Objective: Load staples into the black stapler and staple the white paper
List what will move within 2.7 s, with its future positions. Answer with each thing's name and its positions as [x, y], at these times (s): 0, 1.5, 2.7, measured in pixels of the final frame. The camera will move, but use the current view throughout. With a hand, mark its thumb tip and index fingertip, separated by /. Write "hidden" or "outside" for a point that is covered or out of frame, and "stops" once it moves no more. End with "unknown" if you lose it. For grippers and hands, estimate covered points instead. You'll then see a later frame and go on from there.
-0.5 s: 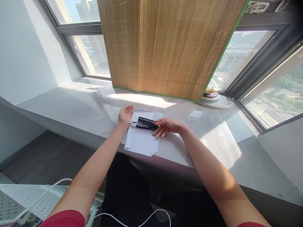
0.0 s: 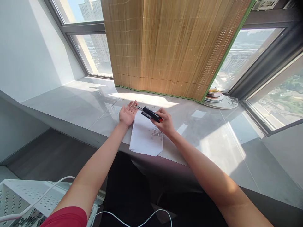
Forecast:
black stapler: [151, 115] [154, 124] [154, 124]
right hand: [152, 119]/[150, 117] [156, 108]/[154, 108] [135, 116]/[132, 115]

